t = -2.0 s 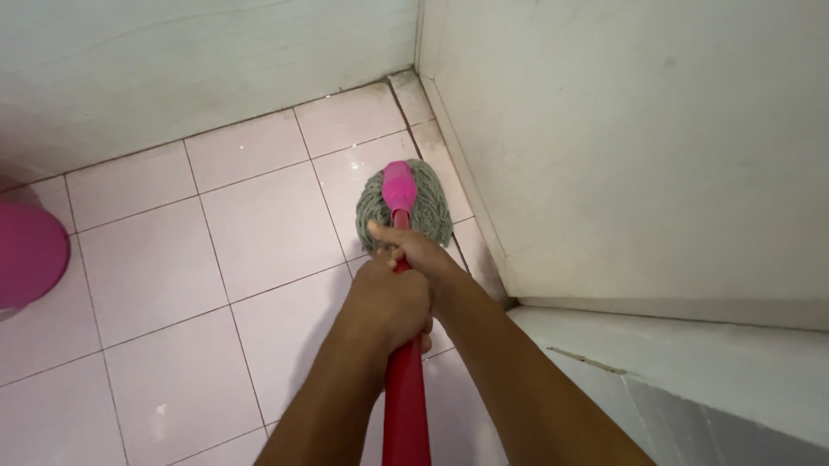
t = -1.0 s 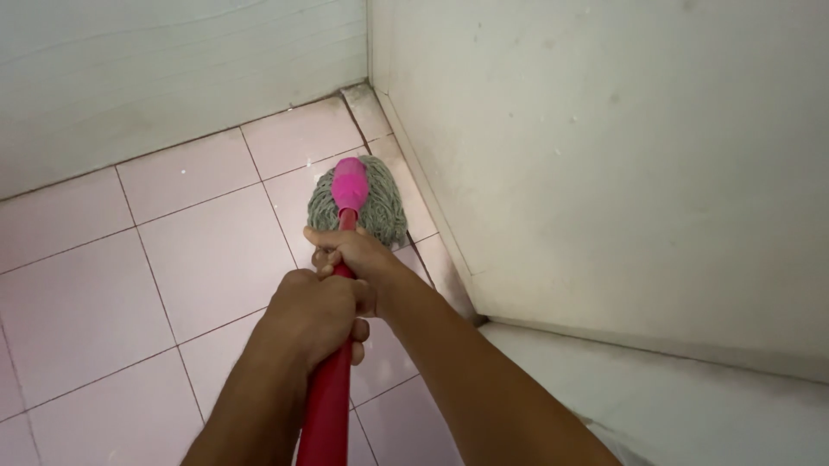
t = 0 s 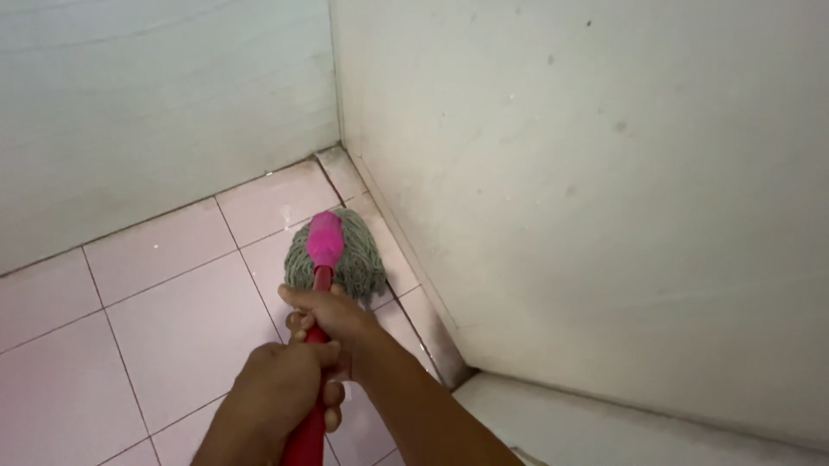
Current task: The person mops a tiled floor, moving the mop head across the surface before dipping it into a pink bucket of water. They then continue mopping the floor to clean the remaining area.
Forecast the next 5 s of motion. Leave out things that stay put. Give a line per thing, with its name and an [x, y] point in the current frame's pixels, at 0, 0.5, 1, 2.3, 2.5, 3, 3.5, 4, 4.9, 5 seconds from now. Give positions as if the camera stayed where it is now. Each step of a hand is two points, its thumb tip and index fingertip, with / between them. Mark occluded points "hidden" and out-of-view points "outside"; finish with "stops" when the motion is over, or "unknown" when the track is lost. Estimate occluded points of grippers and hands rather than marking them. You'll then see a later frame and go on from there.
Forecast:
string mop with red handle and pink socket: [324, 276] [321, 283] [320, 281] [306, 290] [301, 299] [284, 303] [279, 287] [275, 281] stops
left hand: [335, 350]/[340, 366] [338, 357]/[336, 379] [337, 354]/[337, 373] [320, 374]/[320, 385] [316, 381]/[318, 396] [308, 394]/[311, 393] [303, 352]/[305, 367] [302, 350]/[301, 338] [291, 311]/[300, 329] [288, 310]/[298, 326]
right hand: [280, 289]/[309, 305] [285, 283]/[304, 300] [286, 278]/[310, 303] [281, 300]/[299, 309] [276, 312]/[293, 320] [252, 320]/[274, 324] [250, 308]/[272, 310] [248, 303]/[269, 304] stops

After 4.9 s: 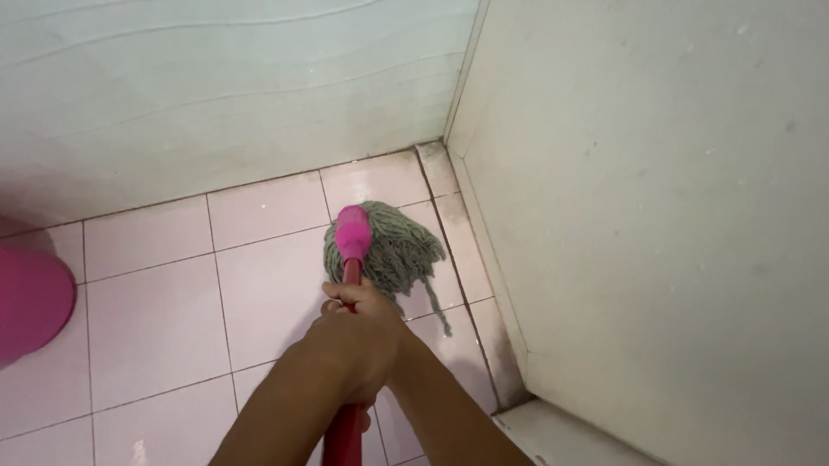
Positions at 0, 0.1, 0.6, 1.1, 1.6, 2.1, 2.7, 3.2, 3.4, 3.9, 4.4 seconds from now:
string mop with red handle and pink socket: [352, 269] [352, 271] [355, 267] [354, 264] [355, 258] [354, 256] [349, 247] [351, 243] [351, 241] [354, 239] [356, 234]
left hand: [364, 314]/[368, 331] [361, 311]/[365, 327] [362, 334]/[358, 341] [370, 346]/[360, 343] [372, 328]/[375, 329] [367, 316]/[374, 331] [363, 303]/[374, 317] [363, 306]/[372, 318] [366, 305]/[371, 318] [371, 305]/[372, 317] [370, 300]/[372, 315]
right hand: [325, 286]/[343, 291] [323, 289]/[341, 291] [329, 283]/[344, 284] [325, 284]/[345, 288] [326, 285]/[340, 291] [325, 282]/[338, 287] [322, 273]/[334, 281] [323, 268]/[338, 276] [322, 266]/[336, 277] [330, 265]/[348, 259] [328, 261]/[341, 258]

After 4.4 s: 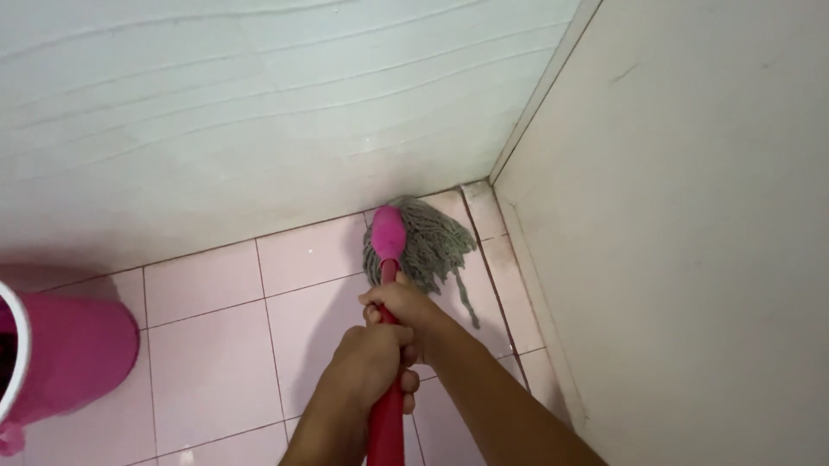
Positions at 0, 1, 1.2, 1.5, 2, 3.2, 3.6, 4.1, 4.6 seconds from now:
string mop with red handle and pink socket: [390, 269] [386, 283] [380, 297] [367, 309] [364, 310] [378, 305] [375, 291] [376, 280] [367, 297]
left hand: [406, 334]/[409, 349] [405, 345]/[405, 369] [397, 357]/[396, 390] [386, 411]/[386, 404] [378, 366]/[394, 389] [390, 353]/[409, 378] [391, 342]/[406, 364] [391, 322]/[399, 331] [379, 347]/[386, 364]
right hand: [363, 295]/[375, 292] [360, 310]/[375, 290] [353, 325]/[368, 301] [344, 332]/[362, 323] [343, 336]/[354, 316] [360, 332]/[367, 316] [355, 316]/[369, 309] [356, 302]/[370, 294] [352, 323]/[360, 309]

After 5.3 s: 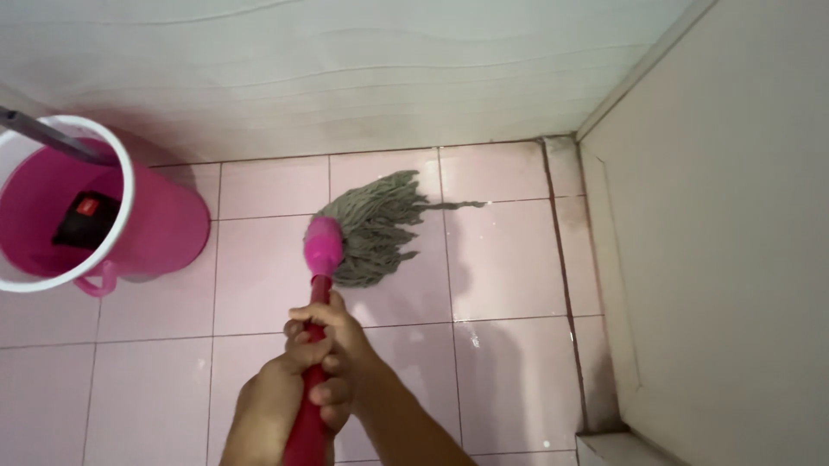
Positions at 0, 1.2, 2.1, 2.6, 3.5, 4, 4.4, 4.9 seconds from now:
string mop with red handle and pink socket: [320, 286] [266, 279] [258, 270] [247, 279] [198, 305] [163, 288] [143, 279] [140, 282]
left hand: [322, 342]/[323, 347] [277, 320]/[277, 334] [284, 315]/[281, 339] [261, 328]/[260, 344] [211, 350]/[213, 373] [173, 329]/[171, 346] [159, 315]/[151, 340] [162, 315]/[155, 342]
right hand: [293, 312]/[313, 297] [240, 307]/[255, 302] [233, 300]/[250, 295] [229, 316]/[247, 298] [188, 341]/[209, 315] [160, 316]/[180, 303] [148, 307]/[166, 300] [141, 312]/[162, 302]

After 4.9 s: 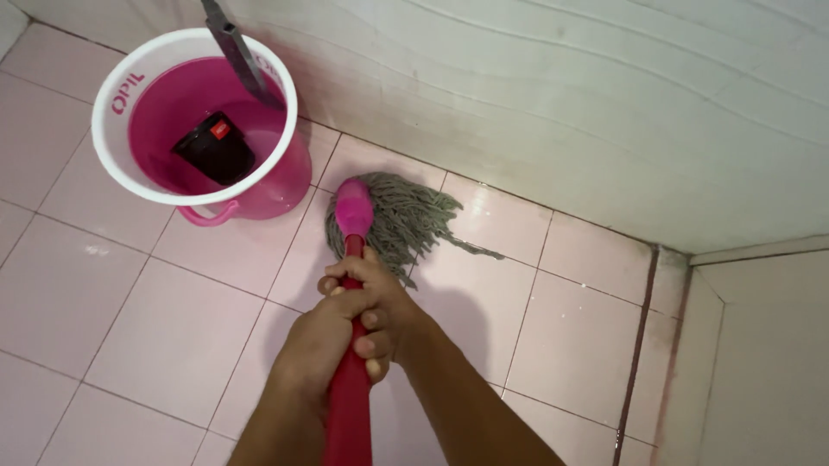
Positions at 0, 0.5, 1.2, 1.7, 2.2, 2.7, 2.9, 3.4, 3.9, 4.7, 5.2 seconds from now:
string mop with red handle and pink socket: [354, 245] [355, 248] [338, 288] [302, 327] [226, 348] [167, 346] [167, 343] [166, 343] [165, 330] [202, 318] [184, 344]
left hand: [373, 289]/[365, 314] [372, 299]/[365, 320] [352, 354]/[346, 376] [320, 385]/[320, 419] [238, 400]/[240, 427] [188, 390]/[188, 408] [200, 378]/[197, 409] [196, 376]/[191, 404] [187, 369]/[184, 379] [235, 352]/[234, 366] [193, 358]/[211, 380]
right hand: [334, 267]/[347, 264] [329, 263]/[342, 260] [315, 309]/[320, 319] [275, 352]/[281, 366] [208, 386]/[215, 368] [170, 380]/[171, 363] [170, 382]/[165, 377] [160, 367]/[178, 361] [165, 358]/[182, 358] [209, 352]/[201, 350] [185, 366]/[192, 386]

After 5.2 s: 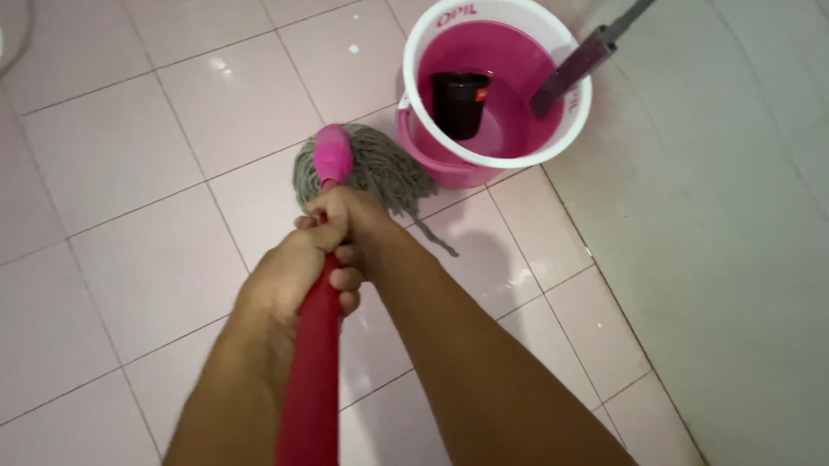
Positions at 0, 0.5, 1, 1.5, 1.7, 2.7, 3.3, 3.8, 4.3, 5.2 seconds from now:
string mop with red handle and pink socket: [330, 186] [370, 239] [431, 344] [447, 393] [440, 375] [391, 296] [467, 378] [492, 460] outside [504, 465]
left hand: [340, 203]/[339, 231] [394, 265]/[397, 288] [465, 388]/[477, 423] [482, 446]/outside [475, 417]/[482, 448] [409, 325]/[418, 349] [499, 463]/outside outside outside outside
right hand: [308, 203]/[299, 221] [344, 249]/[338, 277] [393, 359]/[410, 378] [422, 412]/[426, 418] [416, 395]/[421, 406] [376, 322]/[379, 340] [436, 374]/[444, 370] outside/[465, 463] outside/[461, 450] outside/[461, 449]

